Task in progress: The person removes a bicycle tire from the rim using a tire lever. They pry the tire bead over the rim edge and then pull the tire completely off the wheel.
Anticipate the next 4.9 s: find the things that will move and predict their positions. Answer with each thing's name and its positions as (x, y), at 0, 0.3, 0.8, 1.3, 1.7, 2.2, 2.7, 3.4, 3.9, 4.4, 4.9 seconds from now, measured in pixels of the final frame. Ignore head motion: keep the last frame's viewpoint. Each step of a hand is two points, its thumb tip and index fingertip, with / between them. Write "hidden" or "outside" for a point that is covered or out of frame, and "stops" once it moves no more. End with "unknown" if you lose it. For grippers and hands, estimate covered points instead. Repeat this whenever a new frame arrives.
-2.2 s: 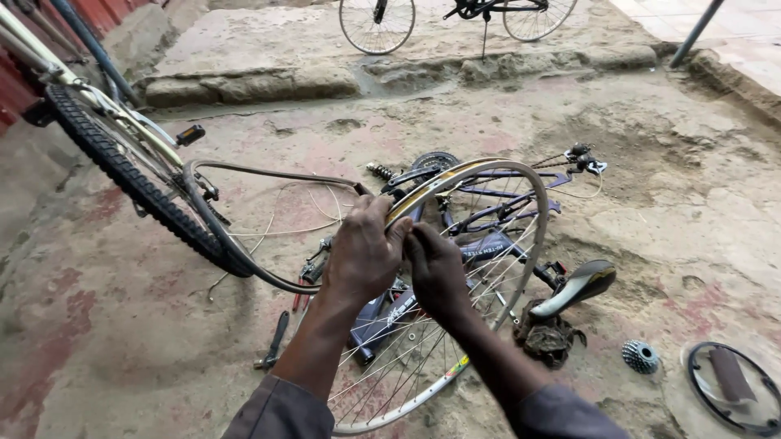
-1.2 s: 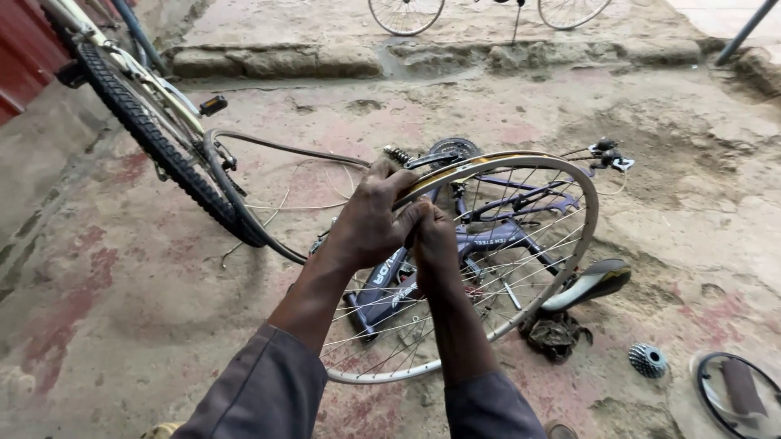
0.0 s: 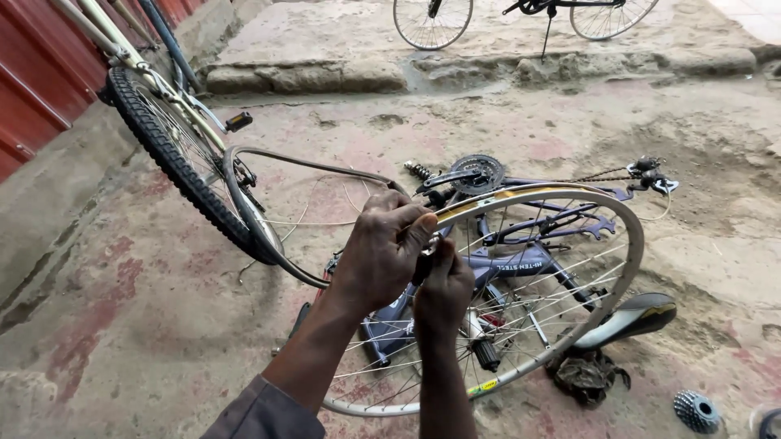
small metal spoke wrench: (430, 248) (431, 250) (434, 240) (440, 242) (439, 242) (435, 244) (438, 244) (444, 245) (435, 252) (470, 252) (434, 251)
left hand: (433, 217)/(435, 227) (435, 222)/(448, 219) (436, 213)/(432, 222) (440, 219)/(443, 222) (444, 219)/(442, 216) (440, 222)/(448, 219) (446, 223)/(443, 223) (444, 220)/(445, 225) (429, 214)/(450, 219) (414, 229)/(428, 216) (426, 220)/(437, 214)
right hand: (452, 241)/(418, 266) (445, 226)/(416, 256) (446, 236)/(441, 229) (422, 257)/(448, 236) (449, 242)/(449, 227) (425, 253)/(444, 234) (445, 242)/(442, 239) (440, 249)/(452, 236) (448, 242)/(445, 234) (483, 255)/(482, 245) (441, 252)/(436, 244)

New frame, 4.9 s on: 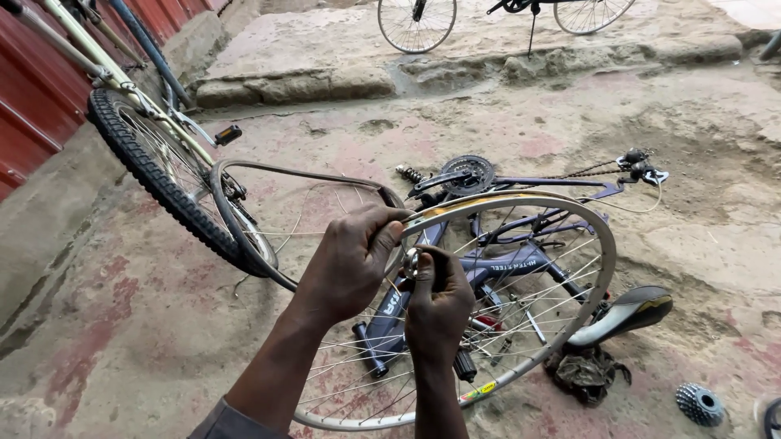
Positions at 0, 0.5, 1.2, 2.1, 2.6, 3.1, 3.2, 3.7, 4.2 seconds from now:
left hand: (397, 228)/(409, 221) (419, 257)/(416, 221) (404, 232)/(415, 219) (409, 234)/(412, 233) (413, 231)/(428, 221) (418, 232)/(428, 228) (413, 233)/(414, 228) stops
right hand: (419, 259)/(415, 250) (423, 254)/(419, 240) (418, 254)/(397, 270) (395, 263)/(424, 241) (437, 238)/(412, 270) (442, 248)/(406, 251) (431, 265)/(419, 248) (420, 263)/(408, 271) (429, 245)/(400, 281)

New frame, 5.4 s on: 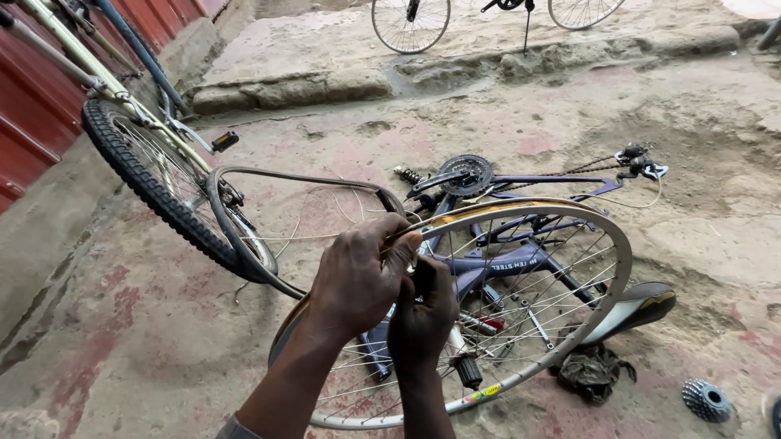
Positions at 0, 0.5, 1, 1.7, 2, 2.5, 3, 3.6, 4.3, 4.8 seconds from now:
small metal spoke wrench: (412, 265) (413, 257) (413, 252) (409, 255) (408, 257) (408, 252) stops
left hand: (415, 236)/(407, 248) (415, 228)/(419, 228) (415, 228)/(410, 233) (408, 223)/(405, 230) (413, 226)/(407, 221) (406, 222)/(403, 235) (414, 225)/(411, 223) (414, 227)/(410, 232) (407, 222)/(408, 221) (408, 222)/(403, 238)
right hand: (396, 272)/(407, 260) (426, 241)/(402, 278) (425, 255)/(400, 270) (412, 257)/(401, 271) (421, 247)/(399, 272) (396, 267)/(406, 255) (423, 252)/(401, 260) (390, 273)/(410, 257) (428, 250)/(407, 265) (391, 269)/(425, 247)

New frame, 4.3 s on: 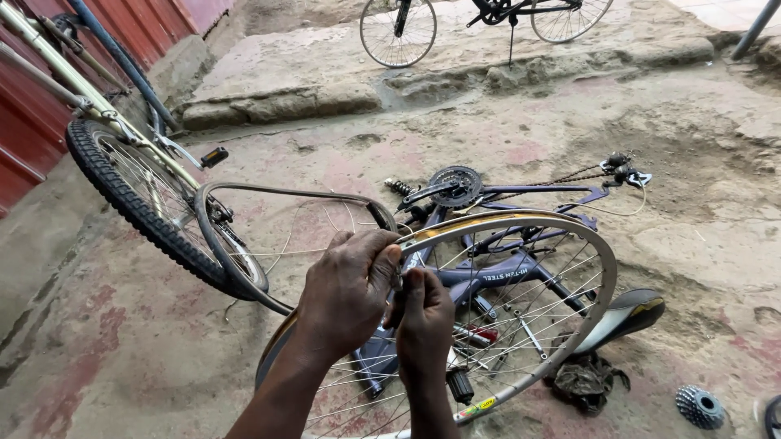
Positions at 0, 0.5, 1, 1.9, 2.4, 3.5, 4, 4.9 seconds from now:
small metal spoke wrench: (399, 278) (400, 275) (403, 273) (401, 270) (412, 272) (401, 272) (397, 272) (441, 270)
left hand: (393, 247)/(394, 244) (393, 246)/(389, 262) (402, 250)/(398, 255) (397, 248)/(393, 248) (415, 256)/(390, 246) (396, 249)/(394, 257) (392, 247)/(392, 258) (393, 253)/(396, 237)
right hand: (416, 273)/(396, 288) (379, 293)/(412, 269) (411, 272)/(413, 266) (423, 275)/(394, 285) (400, 271)/(408, 260) (409, 269)/(401, 266) (390, 280)/(403, 265) (423, 278)/(451, 257)

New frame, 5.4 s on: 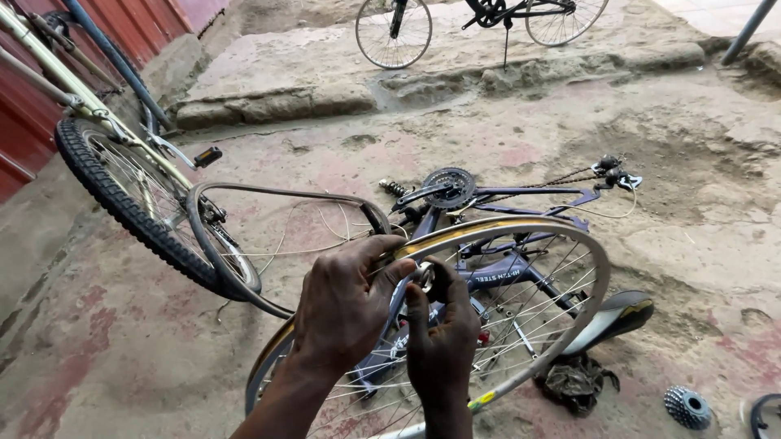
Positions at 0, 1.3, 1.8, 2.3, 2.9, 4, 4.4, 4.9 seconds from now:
silver spoked bicycle wheel: (428, 338) (443, 320) (429, 321) (420, 320) (440, 318) (427, 324) (430, 324) (433, 321)
small metal spoke wrench: (421, 274) (423, 284) (414, 287) (398, 296) (411, 288) (384, 269) stops
left hand: (407, 265)/(397, 241) (406, 267)/(381, 256) (389, 260)/(368, 239) (379, 255)/(348, 247) (369, 237)/(374, 271) (372, 246)/(373, 265) stops
right hand: (411, 288)/(424, 261) (414, 296)/(429, 272) (401, 299)/(417, 277) (386, 309)/(402, 288) (402, 298)/(416, 279) (373, 286)/(390, 254) stops

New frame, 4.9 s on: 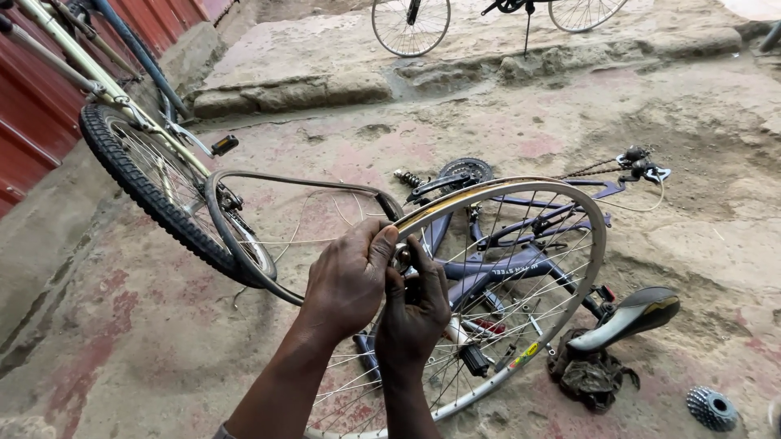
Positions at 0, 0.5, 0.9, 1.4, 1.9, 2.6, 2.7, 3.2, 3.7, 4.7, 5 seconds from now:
left hand: (390, 231)/(391, 250) (390, 232)/(390, 234) (395, 233)/(394, 255) (402, 233)/(395, 247) (402, 234)/(389, 242) (400, 233)/(396, 240) (400, 232)/(399, 242) (393, 231)/(395, 242) (402, 242)/(396, 236) (403, 246)/(398, 244) (402, 246)/(397, 247)
right hand: (385, 270)/(409, 239) (401, 263)/(391, 259) (403, 262)/(398, 254) (415, 256)/(415, 254) (388, 276)/(413, 249) (415, 264)/(393, 267) (421, 263)/(395, 266) (390, 272)/(406, 248) (420, 258)/(394, 257) (403, 264)/(418, 237) (400, 273)/(415, 234)

